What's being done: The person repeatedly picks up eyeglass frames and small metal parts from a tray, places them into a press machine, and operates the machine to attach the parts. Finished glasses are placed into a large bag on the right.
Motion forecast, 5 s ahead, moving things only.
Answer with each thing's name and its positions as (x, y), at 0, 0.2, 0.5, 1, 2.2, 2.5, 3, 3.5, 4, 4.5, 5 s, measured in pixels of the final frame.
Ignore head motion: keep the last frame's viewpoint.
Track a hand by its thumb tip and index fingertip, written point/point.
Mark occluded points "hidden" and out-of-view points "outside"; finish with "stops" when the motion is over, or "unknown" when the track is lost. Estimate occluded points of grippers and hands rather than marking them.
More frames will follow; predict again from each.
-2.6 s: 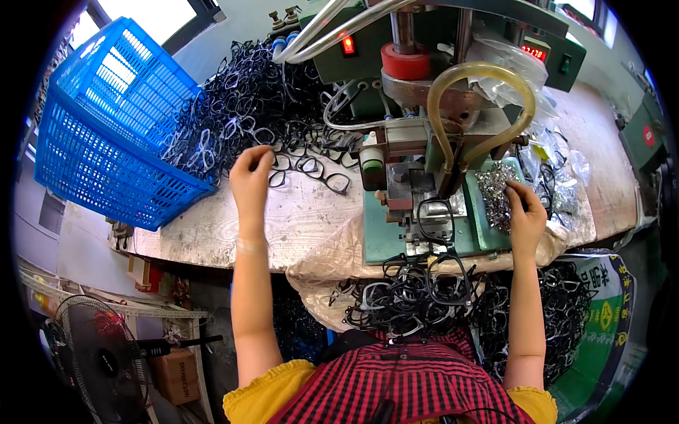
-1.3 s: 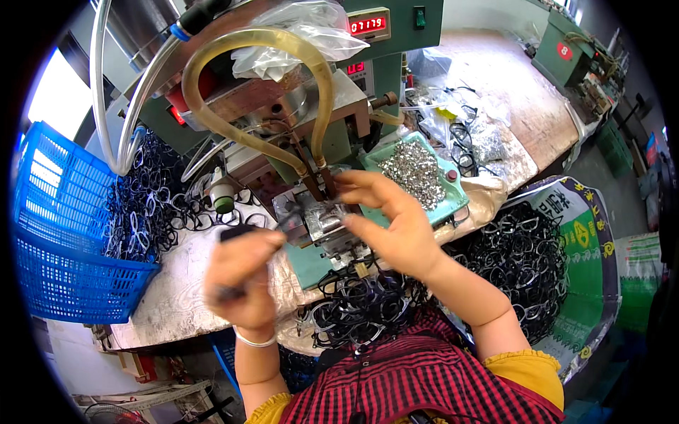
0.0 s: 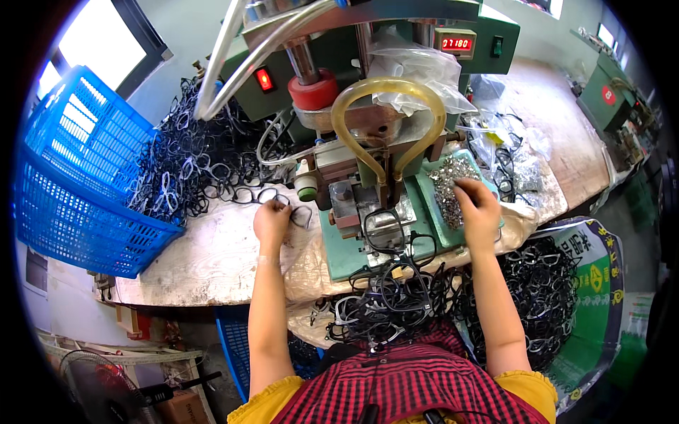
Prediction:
black eyeglass frame: (289, 210) (265, 234) (259, 225) (257, 274) (390, 258) (390, 258) (390, 258) hidden hidden hidden hidden
black eyeglass frame: (255, 195) (255, 195) (255, 195) (255, 195) (284, 225) (272, 216) (282, 235) (320, 254) (387, 260) (394, 262) (394, 262)
left hand: (287, 207)/(284, 209) (258, 222)/(258, 223) (256, 208)/(260, 205) (248, 293)/(253, 276) (277, 217)/(265, 220) (268, 206)/(272, 209) (281, 224)/(280, 221) (346, 287)/(345, 282) (396, 267)/(402, 258) (246, 240)/(245, 234) (277, 239)/(270, 230)
right hand: (456, 190)/(458, 184) (490, 224)/(491, 218) (405, 196)/(410, 176) (393, 207)/(403, 172) (450, 181)/(452, 175) (500, 225)/(501, 219) (399, 203)/(410, 179) (400, 218)/(403, 176) (431, 177)/(435, 171) (477, 186)/(474, 178) (489, 222)/(491, 216)

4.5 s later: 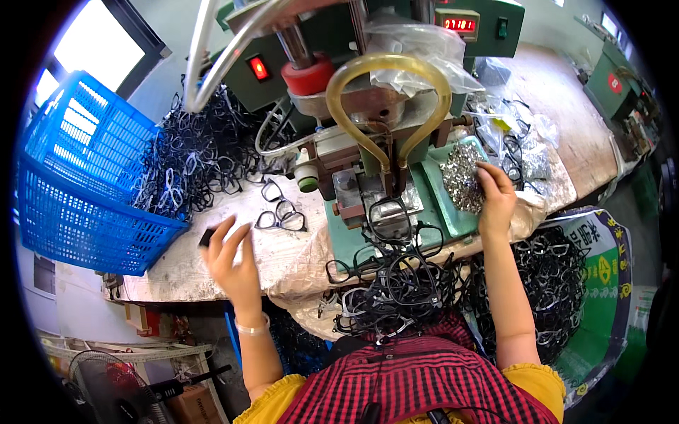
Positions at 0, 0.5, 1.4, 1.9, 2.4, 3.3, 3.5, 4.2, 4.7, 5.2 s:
black eyeglass frame: (280, 220) (285, 225) (342, 254) (396, 252) (391, 249) (391, 249) (391, 249) hidden hidden hidden
black eyeglass frame: (278, 199) (278, 199) (278, 199) (278, 199) (278, 199) (270, 206) (261, 217) (391, 251) stops
left hand: (249, 235)/(248, 229) (281, 232)/(274, 224) (365, 283)/(360, 271) (403, 261)/(410, 250) (244, 214)/(242, 195) (278, 212)/(273, 212) (256, 214)/(261, 205) (406, 265)/(413, 251) (248, 258)/(242, 251) (264, 226)/(263, 224)
right hand: (481, 172)/(479, 163) (495, 209)/(497, 202) (404, 207)/(408, 169) (440, 184)/(441, 174) (468, 163)/(464, 157) (401, 184)/(411, 154) (400, 188)/(412, 153) (460, 192)/(462, 185) (474, 175)/(472, 170) (495, 203)/(497, 196)

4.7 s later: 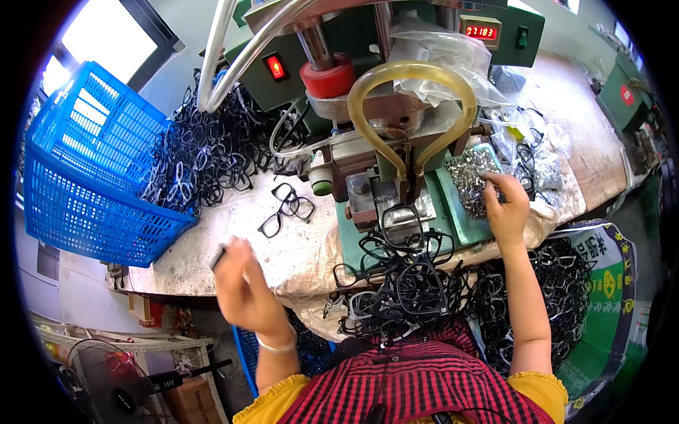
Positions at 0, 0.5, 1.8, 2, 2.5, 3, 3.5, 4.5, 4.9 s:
black eyeglass frame: (279, 216) (274, 216) (294, 250) (298, 254) (407, 242) (420, 251) (420, 251) hidden hidden
black eyeglass frame: (294, 201) (294, 201) (294, 201) (294, 201) (294, 201) (294, 201) (298, 219) (277, 193) (291, 311)
left hand: (258, 255)/(252, 249) (274, 222)/(274, 220) (334, 239)/(336, 230) (335, 237)/(338, 226) (407, 270)/(420, 259) (300, 164)/(270, 143) (301, 218)/(295, 214) (270, 205)/(275, 171) (289, 302)/(299, 313)
right hand: (488, 184)/(487, 178) (508, 213)/(510, 206) (433, 214)/(426, 163) (440, 208)/(421, 162) (475, 187)/(477, 181) (477, 183)/(478, 177) (491, 202)/(492, 194) (404, 209)/(422, 160) (484, 198)/(487, 186)

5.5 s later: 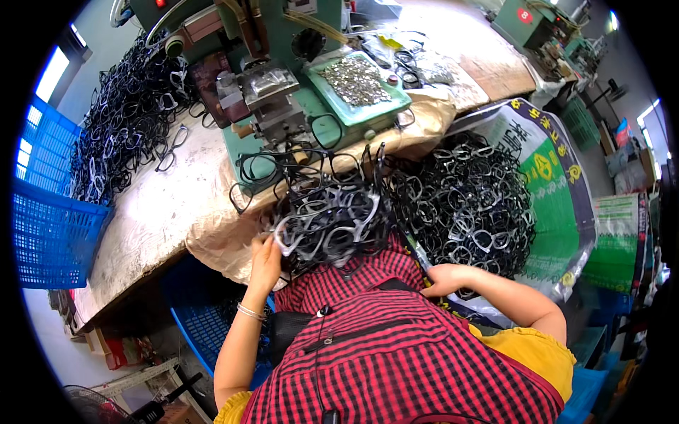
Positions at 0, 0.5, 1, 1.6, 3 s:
bunch of black eyeglass frames: (331, 217) (455, 214) hidden hidden hidden
large green woven bag: (488, 207) (501, 207) (494, 196) (502, 211) (541, 183)
left hand: (281, 240)/(285, 230) (457, 206)/(454, 198) (367, 237)/(373, 231) (411, 280)/(408, 276) (468, 301)/(459, 292)
right hand: (422, 294)/(432, 280) (437, 299)/(435, 289) (360, 203)/(364, 189) (540, 219)/(548, 211) (509, 153)/(510, 142)

